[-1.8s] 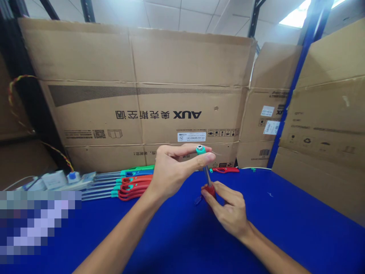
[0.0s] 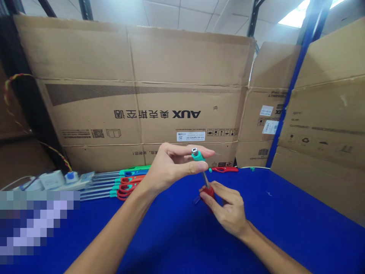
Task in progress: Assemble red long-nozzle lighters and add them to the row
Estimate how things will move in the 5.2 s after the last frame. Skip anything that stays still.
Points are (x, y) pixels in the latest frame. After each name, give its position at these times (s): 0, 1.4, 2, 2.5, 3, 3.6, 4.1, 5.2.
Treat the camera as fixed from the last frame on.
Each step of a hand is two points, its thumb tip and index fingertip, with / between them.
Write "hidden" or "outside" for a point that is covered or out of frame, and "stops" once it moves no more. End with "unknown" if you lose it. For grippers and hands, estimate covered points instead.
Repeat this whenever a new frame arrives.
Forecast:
red long-nozzle lighter: (208, 187) (201, 198) (190, 226) (187, 219) (190, 224) (189, 225) (184, 211) (186, 218)
green nozzle collar: (198, 157) (197, 189) (181, 214) (176, 212) (180, 213) (181, 219) (176, 205) (179, 212)
left hand: (211, 167)/(213, 156) (208, 200)/(206, 193) (185, 223)/(183, 214) (184, 216)/(179, 210) (181, 219)/(183, 208) (185, 226)/(185, 215) (179, 210)/(177, 203) (182, 215)/(184, 208)
right hand: (203, 194)/(201, 196) (197, 201)/(198, 210) (190, 219)/(182, 232) (188, 215)/(187, 235) (191, 216)/(188, 237) (190, 222)/(189, 238) (183, 223)/(185, 224) (183, 224)/(187, 235)

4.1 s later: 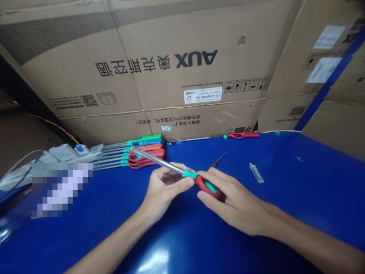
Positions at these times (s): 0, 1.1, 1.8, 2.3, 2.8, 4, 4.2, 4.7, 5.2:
red long-nozzle lighter: (200, 180) (203, 188) (202, 193) (203, 184) (202, 182) (190, 176) stops
green nozzle collar: (189, 175) (194, 182) (194, 180) (193, 176) (194, 174) (179, 166) stops
left hand: (194, 180)/(190, 172) (198, 186)/(200, 177) (198, 181)/(205, 188) (199, 180)/(205, 185) (201, 178)/(208, 176) (179, 160)/(181, 160) (180, 162)/(182, 161) (180, 162)/(182, 161) (176, 156)/(178, 156)
right hand: (200, 193)/(201, 194) (199, 195)/(204, 205) (201, 186)/(198, 204) (195, 187)/(204, 204) (205, 186)/(196, 181) (193, 200)/(188, 184) (193, 201)/(188, 184) (194, 201)/(189, 183) (193, 195)/(185, 180)

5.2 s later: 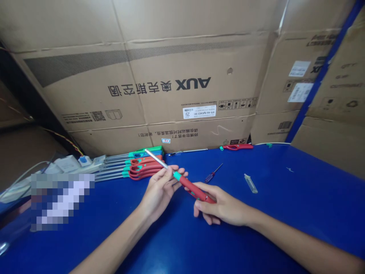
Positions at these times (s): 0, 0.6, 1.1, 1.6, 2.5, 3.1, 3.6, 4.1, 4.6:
red long-nozzle lighter: (188, 185) (175, 179) (170, 206) (164, 211) (171, 212) (166, 209) (166, 213) stops
green nozzle collar: (177, 176) (164, 180) hidden hidden hidden hidden hidden hidden hidden
tiny silver screw: (290, 169) (290, 169) (290, 169) (290, 169) (243, 183) (209, 193) (207, 198) (208, 203) hidden
left hand: (176, 167)/(178, 167) (195, 195)/(184, 202) (194, 203)/(196, 199) (200, 209)/(198, 204) (201, 216)/(197, 206) (204, 210)/(198, 202) (203, 215)/(199, 206) stops
right hand: (191, 204)/(184, 190) (207, 180)/(198, 175) (229, 194)/(210, 188) (287, 162)/(288, 164) unknown

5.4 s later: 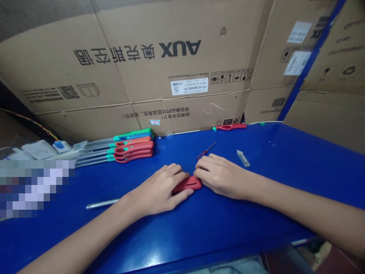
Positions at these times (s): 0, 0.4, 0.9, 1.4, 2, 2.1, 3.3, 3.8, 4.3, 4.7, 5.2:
right hand: (200, 176)/(200, 179) (199, 176)/(201, 179) (203, 177)/(196, 182) (204, 180)/(197, 185) (203, 182)/(197, 185) (203, 182)/(196, 185) (205, 184)/(194, 183) (201, 181)/(202, 184) (199, 181)/(204, 184) (202, 183)/(205, 186) (202, 171)/(203, 175)

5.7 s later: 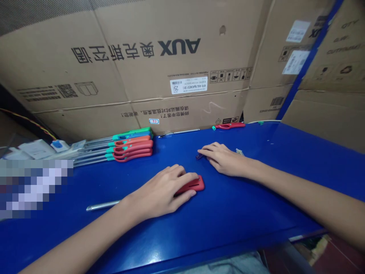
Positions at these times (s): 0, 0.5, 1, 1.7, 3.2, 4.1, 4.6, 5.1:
small purple-handled screwdriver: (203, 153) (209, 151) (206, 153) (204, 158) (203, 159) (203, 160) (212, 165) (201, 160)
left hand: (194, 192)/(200, 179) (196, 192)/(203, 183) (196, 192)/(203, 183) (195, 193)/(202, 184) (196, 192)/(201, 184) (194, 193)/(208, 187) stops
right hand: (209, 158)/(198, 153) (207, 145)/(212, 141) (203, 152)/(208, 146) (197, 168)/(203, 162) (196, 172)/(200, 171) (191, 172)/(205, 176) (202, 178)/(196, 175) (194, 173)/(200, 172)

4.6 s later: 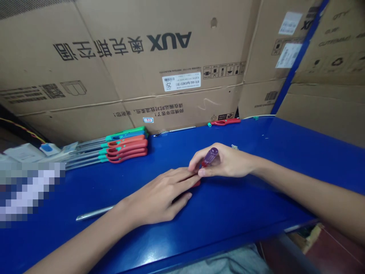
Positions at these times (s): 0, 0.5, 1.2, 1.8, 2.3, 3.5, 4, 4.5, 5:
small purple-handled screwdriver: (205, 163) (194, 158) (190, 162) (193, 156) (199, 156) (195, 155) (197, 156) (195, 154) (194, 155)
right hand: (196, 176)/(190, 173) (189, 171)/(195, 170) (193, 176)/(190, 173) (192, 168)/(192, 170) (189, 169)/(197, 167) (197, 157)/(191, 137) (191, 162)/(193, 141) (196, 157)/(193, 139) (196, 158)/(189, 140)

